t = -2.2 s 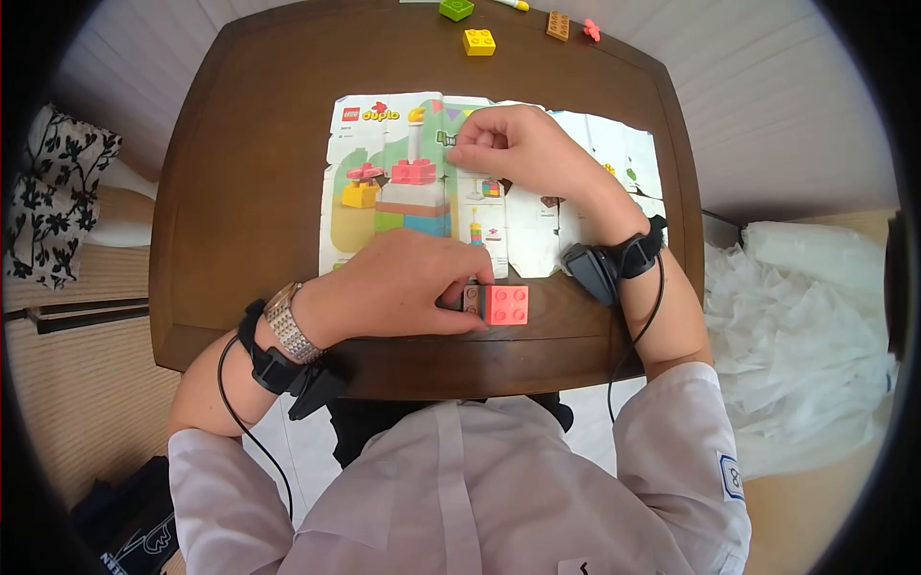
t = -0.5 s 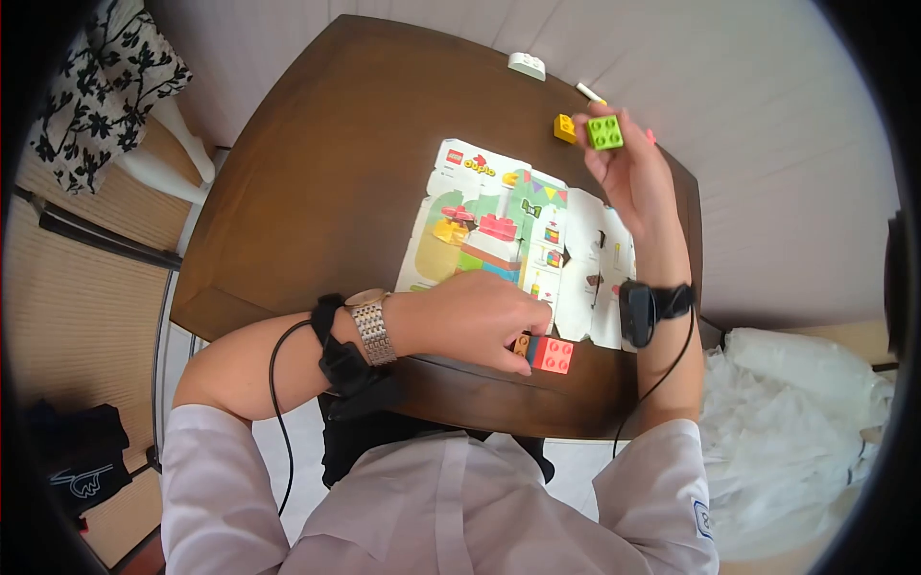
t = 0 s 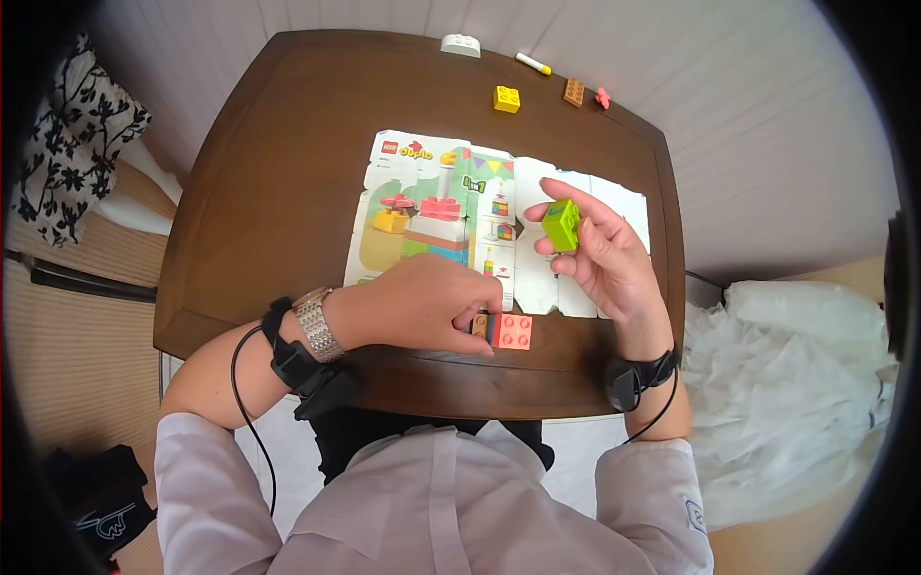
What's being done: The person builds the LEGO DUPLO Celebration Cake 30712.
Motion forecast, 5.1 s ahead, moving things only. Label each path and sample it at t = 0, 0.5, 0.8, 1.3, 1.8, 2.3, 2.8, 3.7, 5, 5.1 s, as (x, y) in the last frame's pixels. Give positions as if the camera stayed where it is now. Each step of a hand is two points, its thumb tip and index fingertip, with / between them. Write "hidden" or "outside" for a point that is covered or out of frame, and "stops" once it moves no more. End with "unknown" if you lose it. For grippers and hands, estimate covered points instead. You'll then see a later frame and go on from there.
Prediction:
lime green brick: (561, 224) (561, 248) (557, 252) (521, 330) (522, 336) (518, 331) (521, 331) (516, 332) stops
yellow brick: (507, 99) (507, 99) (507, 99) (507, 99) (507, 99) (507, 99) (503, 101) (542, 233) (572, 250) (583, 255)
right hand: (585, 213)/(544, 178) (536, 270)/(542, 209) (544, 270)/(542, 219) (523, 348)/(514, 319) (514, 345)/(519, 324) (522, 292)/(524, 248) (500, 111)/(495, 85) (563, 232)/(555, 208) (582, 263)/(549, 226) (588, 263)/(561, 231)

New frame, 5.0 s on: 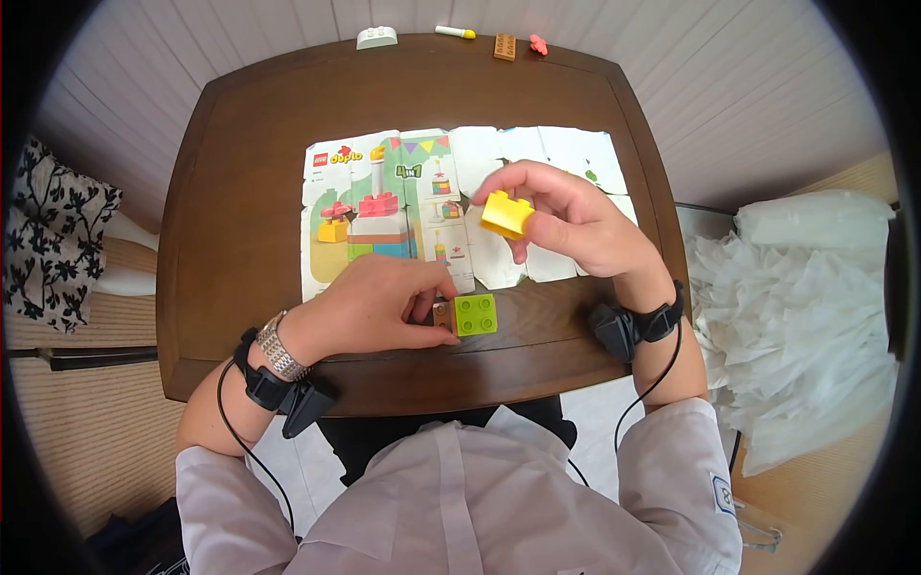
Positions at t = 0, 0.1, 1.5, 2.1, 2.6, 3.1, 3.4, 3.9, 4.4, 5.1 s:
coral and blue brick stack on brown plate: (448, 315) (448, 315) (451, 315) (450, 312) (451, 314) (456, 314) (468, 314) (473, 316) (470, 317) (457, 310)
lime green brick: (475, 315) (475, 315) (479, 324) (460, 328) (462, 321) (465, 315) (470, 315) (473, 318) (470, 318) (463, 313)
yellow brick: (507, 214) (520, 217) (471, 296) (478, 322) (480, 325) (490, 313) (498, 312) (502, 315) (500, 316) (492, 313)
white toy candle with yellow flame: (455, 32) (455, 32) (455, 32) (455, 32) (455, 32) (455, 32) (455, 32) (443, 28) (439, 55) (501, 298)
right hand: (515, 227)/(476, 195) (523, 225)/(490, 197) (501, 274)/(458, 268) (491, 329)/(457, 308) (493, 333)/(465, 310) (483, 311)/(454, 271) (462, 157)/(457, 136) (447, 44)/(455, 33) (440, 60)/(447, 51) (495, 313)/(493, 281)

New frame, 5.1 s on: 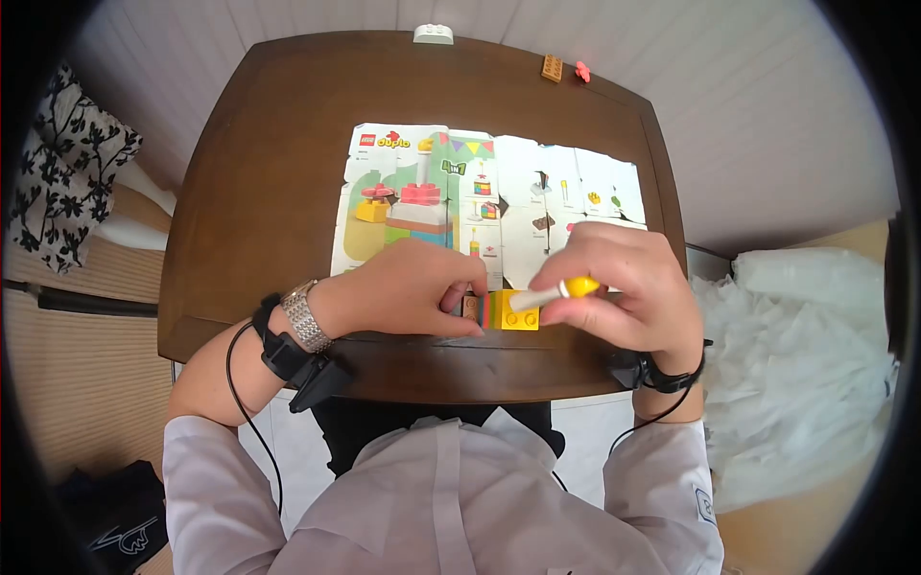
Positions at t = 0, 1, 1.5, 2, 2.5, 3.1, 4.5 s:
coral and blue brick stack on brown plate: (479, 308) (476, 306) (480, 313) (375, 333) stops
yellow brick: (518, 313) (500, 308) (515, 316) (396, 335) (388, 331) stops
white toy candle with yellow flame: (554, 293) (545, 306) (544, 313) (395, 338) (383, 334) stops
left hand: (470, 330)/(469, 299) (473, 329)/(468, 300) (469, 323)/(482, 295) (457, 242)/(451, 240) (456, 247)/(448, 245) (462, 247)/(458, 244) (459, 238)/(455, 237)
right hand: (545, 307)/(548, 278) (524, 322)/(534, 302) (522, 359)/(521, 284) (415, 352)/(405, 308) (471, 282)/(478, 245) (499, 233)/(505, 205) (510, 70)/(529, 66)

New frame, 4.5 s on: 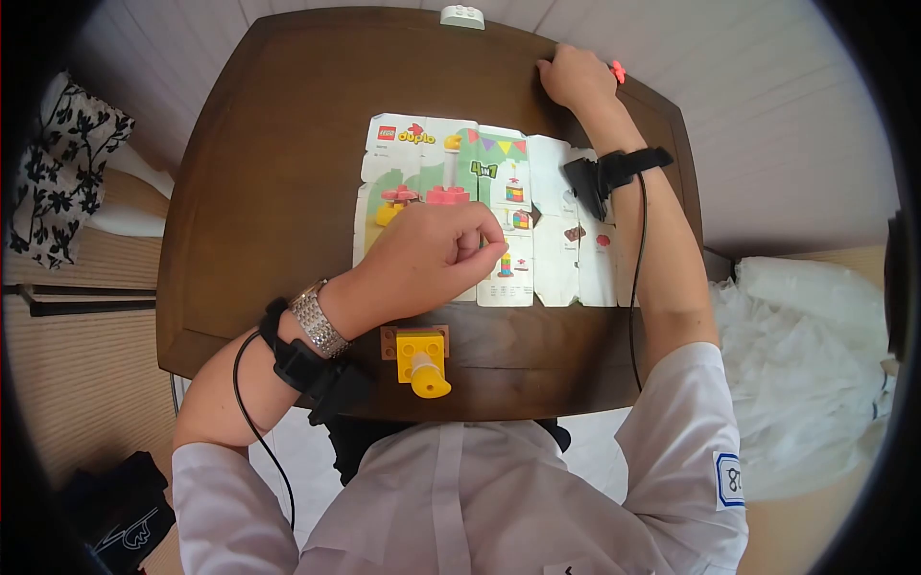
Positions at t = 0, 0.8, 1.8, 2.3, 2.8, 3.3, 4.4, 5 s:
tan flat plate: hidden hidden (540, 325) (531, 336) (521, 354) (521, 353) (521, 353) hidden
white curved brick: (462, 17) (462, 17) (462, 17) (462, 17) (462, 17) (462, 17) (545, 273) (522, 357)
left hand: (490, 250)/(486, 248) (496, 254)/(488, 250) (497, 254)/(489, 252) (498, 260)/(487, 258) (497, 260)/(491, 256) (497, 269)/(488, 264) stops
right hand: (540, 61)/(558, 59) (546, 78)/(555, 66) (545, 335)/(543, 318) (545, 348)/(533, 326) (527, 373)/(523, 341) (513, 131)/(518, 84) (550, 287)/(544, 237) (529, 365)/(523, 330)

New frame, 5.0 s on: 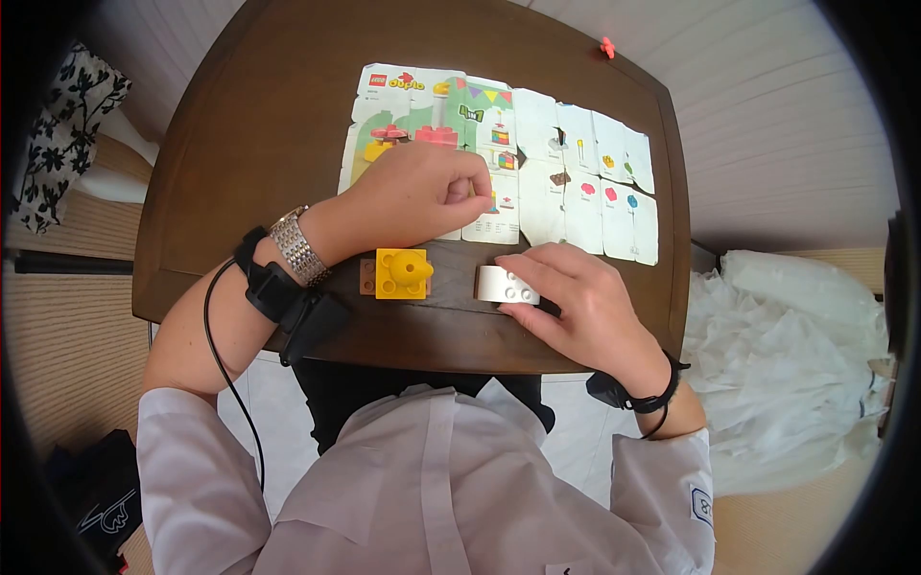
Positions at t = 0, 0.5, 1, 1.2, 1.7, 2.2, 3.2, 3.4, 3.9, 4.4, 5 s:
pink flower piece: (607, 47) (607, 47) (607, 49) (596, 40) (580, 106) (576, 249) (515, 300) stops
right hand: (513, 303)/(507, 262) (529, 282)/(539, 210) (606, 35)/(628, 37) (590, 35)/(600, 37) (579, 103)/(571, 88) (569, 256)/(565, 214) (516, 311)/(520, 305) (518, 310)/(517, 297) (516, 325)/(506, 290) (577, 379)/(586, 376) (543, 427)/(537, 415)

